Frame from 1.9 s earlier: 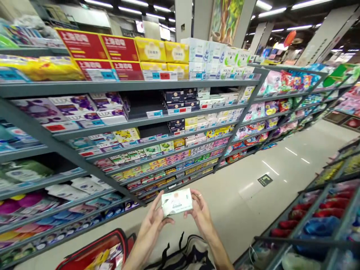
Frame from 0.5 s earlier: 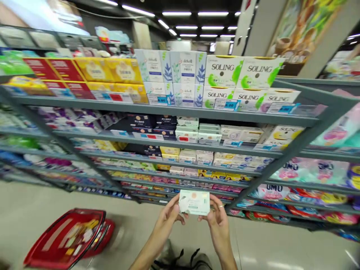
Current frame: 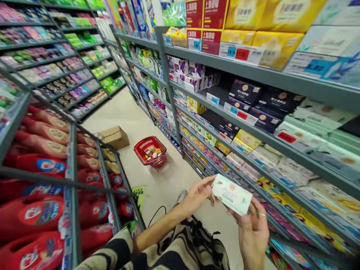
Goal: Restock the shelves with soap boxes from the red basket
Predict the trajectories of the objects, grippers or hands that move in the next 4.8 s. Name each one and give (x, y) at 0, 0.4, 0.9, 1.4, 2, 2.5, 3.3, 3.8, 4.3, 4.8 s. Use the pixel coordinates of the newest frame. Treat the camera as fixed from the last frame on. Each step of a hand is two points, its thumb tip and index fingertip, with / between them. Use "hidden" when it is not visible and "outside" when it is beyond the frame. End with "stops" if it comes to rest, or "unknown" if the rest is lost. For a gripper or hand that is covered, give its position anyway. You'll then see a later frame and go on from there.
pale green soap box: (232, 194) (183, 143) (142, 140) (142, 130) (138, 127) (173, 151) (282, 188) (336, 174) (332, 127) (323, 122)
left hand: (213, 187)/(222, 175) (168, 140)/(178, 138) (134, 142)/(137, 144) (135, 130)/(140, 129) (129, 126)/(137, 126) (164, 144)/(176, 142) (262, 175)/(267, 172) (304, 168)/(304, 156) (300, 126)/(311, 113) (301, 113)/(309, 109)
right hand: (244, 211)/(250, 197) (191, 151)/(200, 146) (150, 139)/(153, 139) (148, 131)/(156, 132) (144, 128)/(153, 130) (177, 164)/(188, 162) (290, 212)/(310, 208) (341, 198)/outside (339, 147)/outside (335, 133)/(357, 127)

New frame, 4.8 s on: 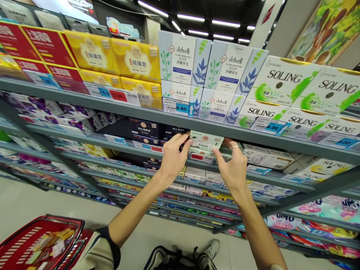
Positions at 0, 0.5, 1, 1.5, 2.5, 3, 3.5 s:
left hand: (191, 140)/(194, 134) (191, 144)/(191, 143) (191, 146)/(191, 145) (191, 146)/(191, 145) (192, 154)/(194, 154) (188, 148)/(189, 146) (188, 147)/(190, 148)
right hand: (214, 147)/(221, 139) (215, 151)/(219, 149) (218, 151)/(217, 152) (218, 152)/(216, 152) (214, 160)/(213, 157) (216, 155)/(218, 150) (215, 154)/(216, 152)

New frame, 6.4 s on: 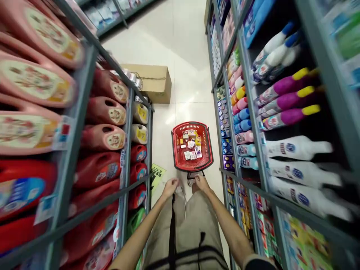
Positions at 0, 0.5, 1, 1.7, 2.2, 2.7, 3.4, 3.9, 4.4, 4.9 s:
pale green soap box: (187, 155) (187, 155) (185, 152) outside hidden hidden hidden hidden hidden hidden
left hand: (181, 180)/(180, 180) (190, 151)/(189, 150) (186, 151)/(186, 149) outside/(226, 267) unknown

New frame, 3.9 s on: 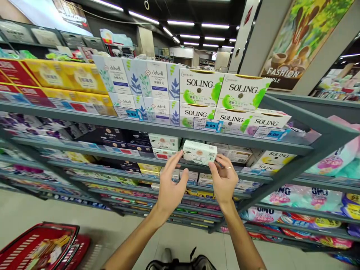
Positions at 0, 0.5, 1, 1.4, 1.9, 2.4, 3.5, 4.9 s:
pale green soap box: (200, 153) (195, 149) (195, 148) stops
left hand: (186, 168)/(184, 151) (185, 166)/(179, 146) (188, 173)/(178, 151) (188, 174)/(178, 152) (188, 173)/(178, 152) (188, 173)/(178, 153) (188, 173)/(178, 152) (155, 158)/(156, 153)
right hand: (211, 165)/(212, 159) (206, 155)/(207, 150) (203, 156)/(206, 152) (203, 155)/(206, 153) (201, 155)/(205, 153) (201, 154)/(205, 153) (204, 156)/(204, 156) (179, 166)/(178, 160)

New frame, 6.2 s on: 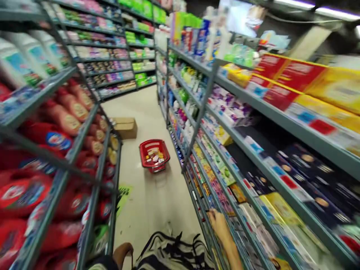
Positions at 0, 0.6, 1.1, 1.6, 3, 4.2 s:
white and pink Soling soap box: hidden hidden (152, 154) hidden (152, 129) outside
right hand: (209, 216)/(207, 215) (167, 171)/(167, 173) (156, 157)/(157, 157) unknown

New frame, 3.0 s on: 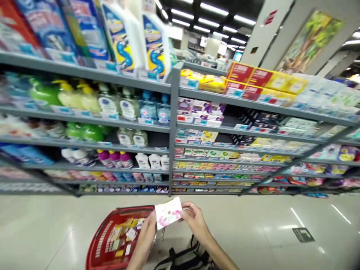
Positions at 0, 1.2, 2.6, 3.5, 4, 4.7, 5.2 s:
white and pink Soling soap box: (169, 213) (292, 175) (335, 169) (340, 182) outside outside outside
left hand: (158, 212)/(161, 212) (280, 173)/(272, 171) (330, 174)/(305, 165) (341, 189)/(309, 175) outside/(340, 173) outside/(344, 148) outside
right hand: (180, 212)/(179, 209) (299, 182)/(293, 182) (334, 172)/(322, 169) (330, 183)/(317, 176) (359, 184)/(349, 179) outside outside

